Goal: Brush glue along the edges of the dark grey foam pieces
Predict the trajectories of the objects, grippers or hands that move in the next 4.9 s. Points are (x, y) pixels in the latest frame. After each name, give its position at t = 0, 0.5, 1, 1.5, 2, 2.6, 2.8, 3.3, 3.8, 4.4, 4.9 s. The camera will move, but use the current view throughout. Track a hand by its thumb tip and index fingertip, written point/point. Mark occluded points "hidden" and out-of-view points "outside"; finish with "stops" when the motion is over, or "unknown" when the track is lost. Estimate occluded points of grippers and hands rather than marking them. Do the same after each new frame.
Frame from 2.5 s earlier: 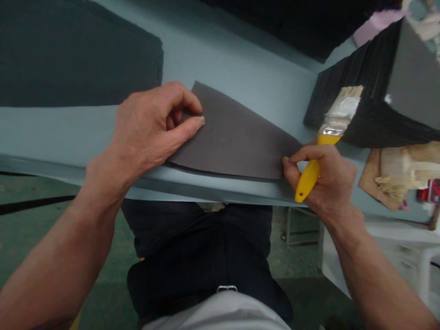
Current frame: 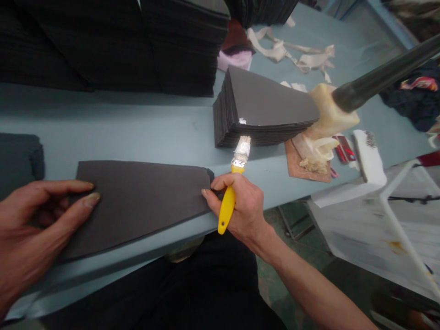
yellow-handled glue brush: (235, 179) (228, 177) (228, 176) (231, 175) (229, 174) (228, 178) (226, 179) (228, 179) (234, 178) (219, 183) (220, 183)
dark grey foam piece: (137, 202) (138, 202) (145, 201) (152, 197) (150, 197) (151, 202) (152, 200) (152, 201) (146, 201) (144, 204) (152, 198)
right hand: (207, 189)/(216, 191) (202, 188)/(211, 195) (203, 190)/(213, 195) (205, 192)/(215, 195) (204, 191)/(217, 192) (205, 192)/(215, 195) (205, 192)/(213, 196) (206, 192)/(215, 194) (206, 189)/(212, 188) (208, 192)/(200, 201) (209, 192)/(201, 201)

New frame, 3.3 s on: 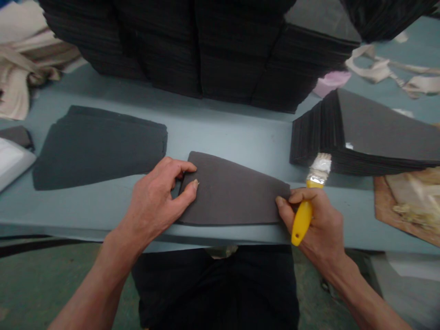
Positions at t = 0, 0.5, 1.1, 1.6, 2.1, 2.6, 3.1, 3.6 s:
yellow-handled glue brush: (311, 195) (322, 196) (302, 196) (303, 197) (293, 195) (290, 193) (286, 186) (270, 185)
left hand: (192, 182)/(193, 172) (193, 180)/(192, 169) (193, 181)/(196, 166) (191, 183)/(202, 162) (199, 181)/(201, 160) (247, 200)/(243, 164) (247, 204)/(244, 168) (240, 197)/(241, 165)
right hand: (278, 200)/(291, 205) (281, 197)/(290, 198) (285, 201)/(277, 207) (286, 201)/(277, 208) (283, 199)/(273, 204) (280, 197)/(270, 200) (264, 194)/(261, 199) (245, 191)/(245, 187)

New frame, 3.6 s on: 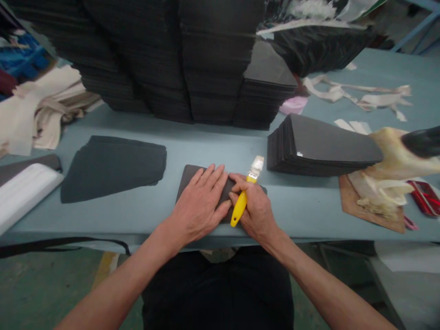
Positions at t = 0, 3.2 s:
yellow-handled glue brush: (247, 188) (295, 221)
left hand: (226, 200)/(226, 174) (221, 215)/(223, 173)
right hand: (229, 194)/(229, 191) (280, 219)/(280, 222)

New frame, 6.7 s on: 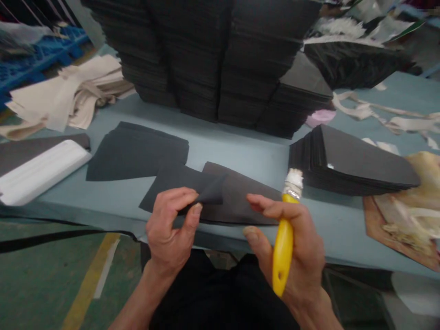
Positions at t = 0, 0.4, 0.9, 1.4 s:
yellow-handled glue brush: (287, 225) (269, 204) (304, 200) (309, 206)
thin dark teal fabric piece: (180, 186) (207, 189) (233, 194) (239, 196)
left hand: (195, 204)/(196, 199) (219, 211)/(222, 201) (172, 203)/(177, 190) (179, 207)/(187, 195)
right hand: (245, 221)/(264, 220) (244, 194)/(253, 200) (276, 194)/(288, 197) (284, 201)/(295, 203)

